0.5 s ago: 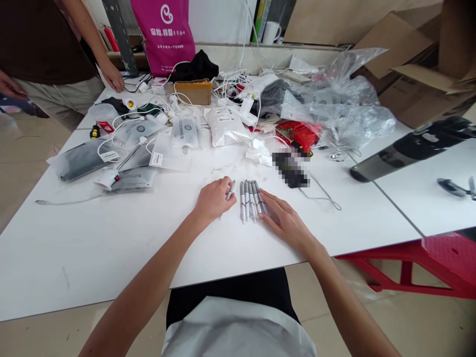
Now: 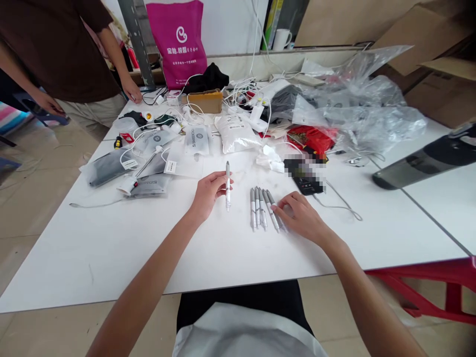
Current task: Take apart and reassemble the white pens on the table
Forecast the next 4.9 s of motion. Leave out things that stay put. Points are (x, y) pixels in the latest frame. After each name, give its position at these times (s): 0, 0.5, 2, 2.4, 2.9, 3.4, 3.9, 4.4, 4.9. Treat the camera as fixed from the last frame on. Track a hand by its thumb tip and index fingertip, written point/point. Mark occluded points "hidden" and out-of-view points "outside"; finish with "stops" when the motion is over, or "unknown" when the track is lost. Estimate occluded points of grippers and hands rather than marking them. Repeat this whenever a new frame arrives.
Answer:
white pen with grey grip: (271, 210) (271, 210) (271, 210) (271, 210) (270, 217) (296, 164) (300, 180) (326, 188) (373, 186)
white pen with grey grip: (277, 211) (300, 166) (311, 169) (286, 187) (283, 213) (308, 153) (307, 176) (332, 185) (396, 192)
right hand: (272, 206)/(281, 210) (307, 158)/(293, 163) (333, 146)/(315, 174) (274, 194)/(278, 193) (278, 217)/(269, 223) (303, 150)/(301, 157) (325, 156)/(317, 178) (306, 165)/(320, 180) (420, 168)/(384, 195)

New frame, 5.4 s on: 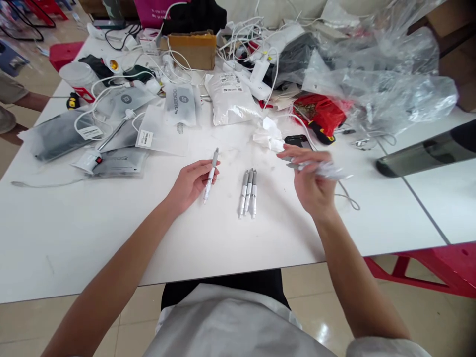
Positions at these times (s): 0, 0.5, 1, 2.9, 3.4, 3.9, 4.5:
white pen with grey grip: (210, 176) (210, 175) (210, 177) (191, 204) (190, 219) (201, 215) (206, 168)
white pen with grey grip: (318, 170) (262, 197) (253, 208) stops
white pen with grey grip: (324, 173) (278, 199) (266, 194) (261, 214) stops
right hand: (307, 165)/(290, 163) (274, 197)/(251, 192) (273, 191)/(258, 175) (185, 195)/(194, 209) (183, 206)/(192, 219) (196, 196)/(197, 216) (204, 171)/(212, 179)

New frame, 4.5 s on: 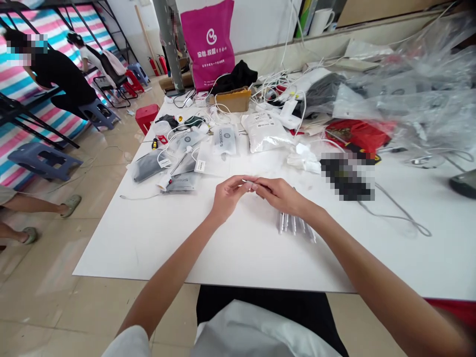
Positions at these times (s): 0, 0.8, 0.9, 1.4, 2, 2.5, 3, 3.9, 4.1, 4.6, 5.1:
white pen with grey grip: (253, 185) (255, 193) (256, 193) (252, 189) (262, 185) (261, 187) (253, 187) (263, 188) (266, 186) stops
left hand: (254, 186)/(254, 180) (256, 193)/(252, 188) (254, 190)/(253, 192) (242, 181)/(235, 194) (237, 179)/(241, 182) (242, 183)/(241, 182) (247, 187)/(242, 178) (228, 173)/(225, 172) (227, 172)/(224, 173) (238, 179)/(231, 179) (239, 179)/(233, 180)
right hand: (251, 188)/(256, 195) (259, 196)/(260, 196) (258, 197)/(258, 195) (262, 191)/(260, 192) (267, 187)/(263, 188) (265, 189)/(262, 189) (260, 192)/(257, 191) (261, 190)/(258, 191) (263, 188)/(260, 189) (265, 188)/(260, 186) (268, 186)/(262, 186)

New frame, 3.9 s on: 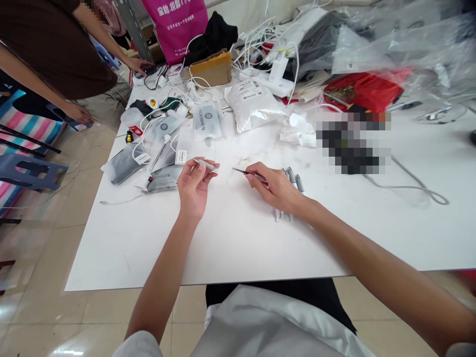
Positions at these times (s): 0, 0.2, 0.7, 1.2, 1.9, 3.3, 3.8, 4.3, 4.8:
white pen with grey grip: (251, 176) (254, 172) (252, 170) (254, 168) (239, 173) (221, 169) (230, 175) (219, 169) (228, 172)
left hand: (207, 164)/(205, 162) (206, 162)/(204, 163) (220, 168)/(213, 169) (222, 169)/(216, 169) (229, 173)/(225, 172) (213, 166)/(212, 164) (227, 172)/(228, 170) (220, 168)/(220, 168) (217, 165)/(217, 167)
right hand: (250, 177)/(247, 178) (252, 175)/(249, 175) (254, 174)/(249, 173) (257, 172)/(251, 172) (252, 176)/(246, 176) (250, 177)/(249, 173) (246, 184)/(241, 179) (264, 165)/(260, 151) (251, 178)/(244, 175)

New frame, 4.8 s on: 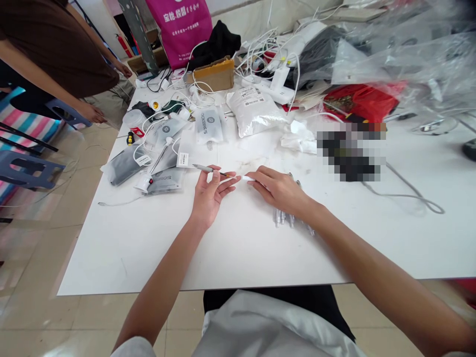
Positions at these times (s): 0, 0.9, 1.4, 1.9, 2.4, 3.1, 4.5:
white pen with grey grip: (231, 177) (236, 182) (237, 182) (239, 183) (238, 183) (240, 180) (248, 180)
left hand: (220, 170)/(219, 171) (234, 179)/(235, 176) (239, 184)/(239, 183) (240, 186)/(241, 187) (238, 183)/(242, 185) (232, 179)/(232, 176) (225, 176)/(223, 171)
right hand: (253, 183)/(246, 179) (245, 191)/(245, 186) (246, 191)/(248, 187) (246, 191)/(250, 189) (248, 189)/(248, 191) (249, 186)/(249, 184) (247, 183)/(248, 184)

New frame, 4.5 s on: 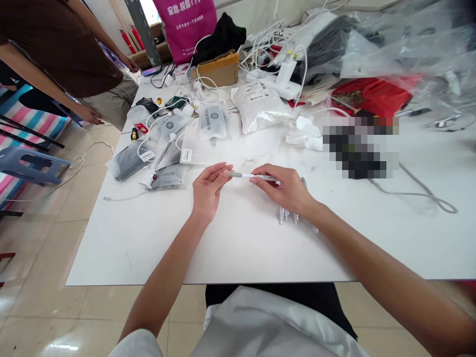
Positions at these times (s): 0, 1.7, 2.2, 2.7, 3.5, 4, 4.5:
white pen with grey grip: (251, 177) (318, 155) (320, 153) (303, 154) (317, 200) (315, 206) hidden
white pen with grey grip: (282, 213) (282, 213) (282, 213) (282, 213) (284, 201) stops
white pen with grey grip: (287, 213) (287, 213) (287, 213) (287, 213) (289, 198) (292, 202) (290, 198)
white pen with grey grip: (295, 216) (295, 216) (295, 216) (295, 216) (295, 201) (299, 203) (297, 199)
white pen with grey grip: (301, 190) (301, 190) (301, 190) (301, 190) (302, 199) (304, 202) (303, 198)
white pen with grey grip: (309, 196) (309, 196) (309, 196) (309, 196) (310, 205) (311, 207) (309, 203)
right hand: (251, 179)/(252, 181) (359, 119)/(334, 157) (357, 118)/(332, 155) (351, 113)/(318, 149) (306, 226)/(315, 190) (313, 228)/(315, 195) (312, 218)/(307, 188)

